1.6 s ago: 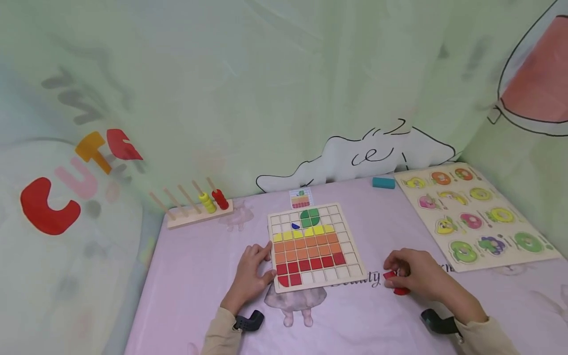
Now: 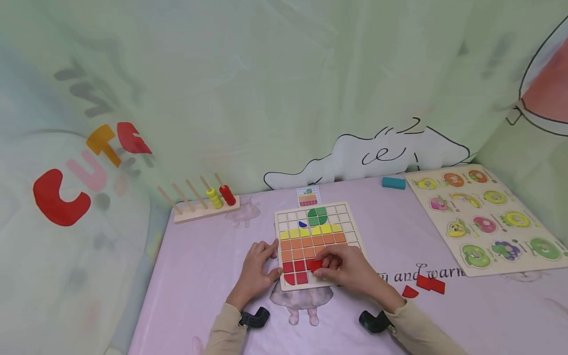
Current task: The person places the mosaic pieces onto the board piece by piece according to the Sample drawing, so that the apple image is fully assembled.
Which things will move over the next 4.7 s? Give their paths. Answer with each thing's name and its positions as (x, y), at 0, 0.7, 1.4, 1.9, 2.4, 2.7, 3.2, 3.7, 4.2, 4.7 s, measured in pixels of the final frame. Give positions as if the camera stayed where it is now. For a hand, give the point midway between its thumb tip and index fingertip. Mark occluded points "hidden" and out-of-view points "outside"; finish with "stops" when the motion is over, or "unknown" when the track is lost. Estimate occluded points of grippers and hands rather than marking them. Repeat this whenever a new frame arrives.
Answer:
red square tile: (315, 265) (313, 277) stops
red square tile: (424, 282) (424, 282) (424, 282) (424, 282) (424, 282) (424, 280) (423, 282) (395, 262) (338, 271) (326, 274)
right hand: (329, 267) (328, 274) (327, 275) (337, 269) (423, 268) (432, 278) (433, 283) (407, 265) (352, 271) (341, 273)

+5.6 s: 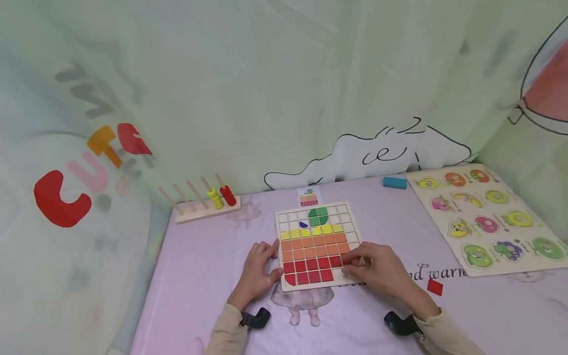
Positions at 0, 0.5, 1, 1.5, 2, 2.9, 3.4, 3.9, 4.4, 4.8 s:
red square tile: (435, 287) (435, 286) (426, 284) (374, 260) (341, 269) (338, 274) stops
red quarter-circle tile: (411, 293) (411, 293) (411, 293) (411, 293) hidden hidden hidden (411, 290) (412, 280) (406, 261)
right hand: (357, 265) (440, 280) (436, 281) (386, 259) (355, 271) (353, 274) (358, 270) (413, 285) (415, 280) (415, 263)

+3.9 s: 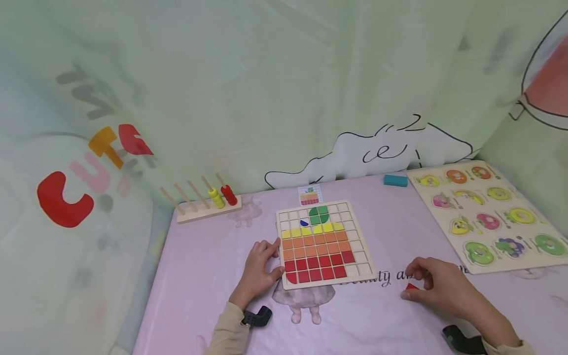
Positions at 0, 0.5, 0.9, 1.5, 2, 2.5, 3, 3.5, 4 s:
red quarter-circle tile: (412, 288) (413, 278) (407, 259) (387, 243) (350, 260) (350, 270) stops
right hand: (414, 282) (416, 277) (416, 260) (395, 244) (362, 262) (364, 265) (366, 264) (366, 267) (366, 270)

